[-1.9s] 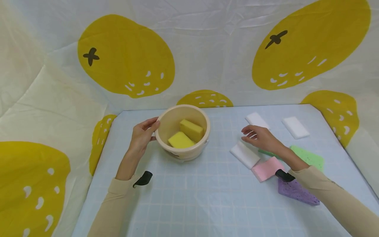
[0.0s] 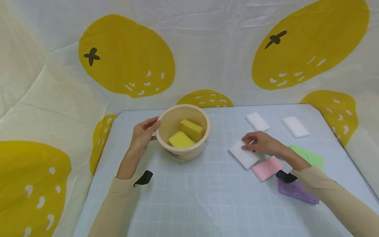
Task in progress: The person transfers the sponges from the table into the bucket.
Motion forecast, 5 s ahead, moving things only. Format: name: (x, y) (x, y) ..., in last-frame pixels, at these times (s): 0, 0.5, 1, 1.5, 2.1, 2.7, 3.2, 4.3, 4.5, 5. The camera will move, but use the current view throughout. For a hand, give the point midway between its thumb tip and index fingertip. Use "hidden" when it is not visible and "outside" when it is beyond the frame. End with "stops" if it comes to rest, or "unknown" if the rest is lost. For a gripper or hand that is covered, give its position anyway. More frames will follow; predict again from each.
white rectangular sponge: (244, 154) (244, 145) (242, 136) (238, 127) (229, 114) (211, 108) (198, 113) (179, 133) (178, 136) (179, 139)
right hand: (243, 146) (245, 137) (244, 129) (241, 118) (231, 105) (214, 99) (199, 104) (178, 125) (176, 129) (177, 135)

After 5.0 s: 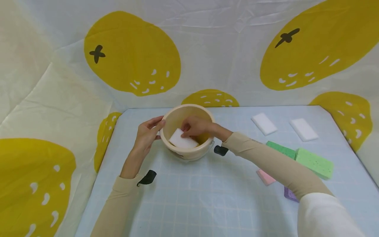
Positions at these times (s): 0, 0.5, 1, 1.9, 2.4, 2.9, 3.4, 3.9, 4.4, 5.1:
right hand: (181, 135) (182, 134) (186, 126) (200, 115) (216, 109) (232, 109) (242, 111) (249, 114) (256, 114) (266, 115)

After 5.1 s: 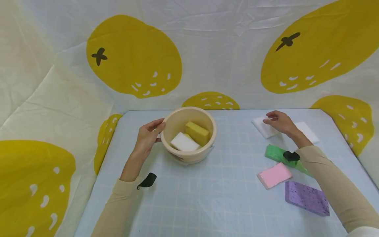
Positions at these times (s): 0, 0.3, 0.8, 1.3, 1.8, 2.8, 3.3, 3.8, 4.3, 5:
white rectangular sponge: (265, 127) (265, 127) (265, 127) (264, 127) (266, 127) (262, 120) (256, 118) (251, 112) (241, 108) (220, 107)
right hand: (267, 118) (267, 121) (267, 122) (266, 120) (267, 119) (262, 110) (257, 107) (252, 102) (242, 96) (222, 97)

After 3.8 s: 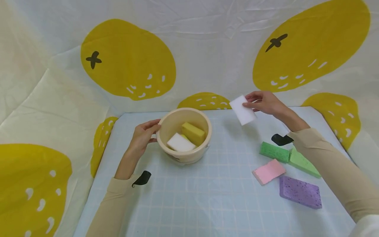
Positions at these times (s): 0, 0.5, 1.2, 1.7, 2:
white rectangular sponge: (243, 110) (233, 105) (214, 105) (197, 114) (190, 120)
right hand: (245, 101) (235, 96) (215, 97) (197, 106) (190, 111)

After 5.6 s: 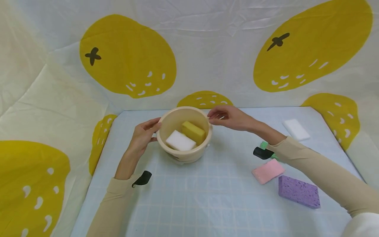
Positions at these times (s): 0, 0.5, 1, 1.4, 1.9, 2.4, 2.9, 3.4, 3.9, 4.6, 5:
dark green sponge: (269, 150) (269, 150) (269, 150) (269, 150) (269, 150) (269, 150) (269, 150) (274, 150) (275, 151) (275, 144) (272, 138)
right hand: (209, 121) (222, 122) (236, 126) (244, 131) (255, 136) (266, 142) (269, 147) (268, 149) (273, 147) (276, 138) (274, 133)

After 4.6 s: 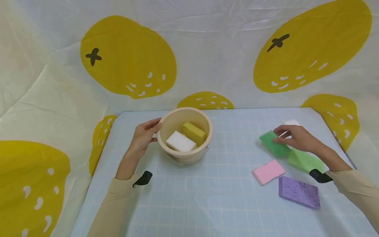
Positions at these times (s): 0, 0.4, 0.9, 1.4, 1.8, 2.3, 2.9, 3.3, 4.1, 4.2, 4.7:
dark green sponge: (275, 144) (272, 138) (267, 132) (259, 125) (252, 120) (244, 115) (229, 110) (216, 109) (196, 116) (194, 118) (188, 125)
right hand: (276, 139) (274, 133) (271, 126) (264, 118) (257, 112) (248, 106) (232, 101) (218, 100) (196, 109) (195, 110) (187, 117)

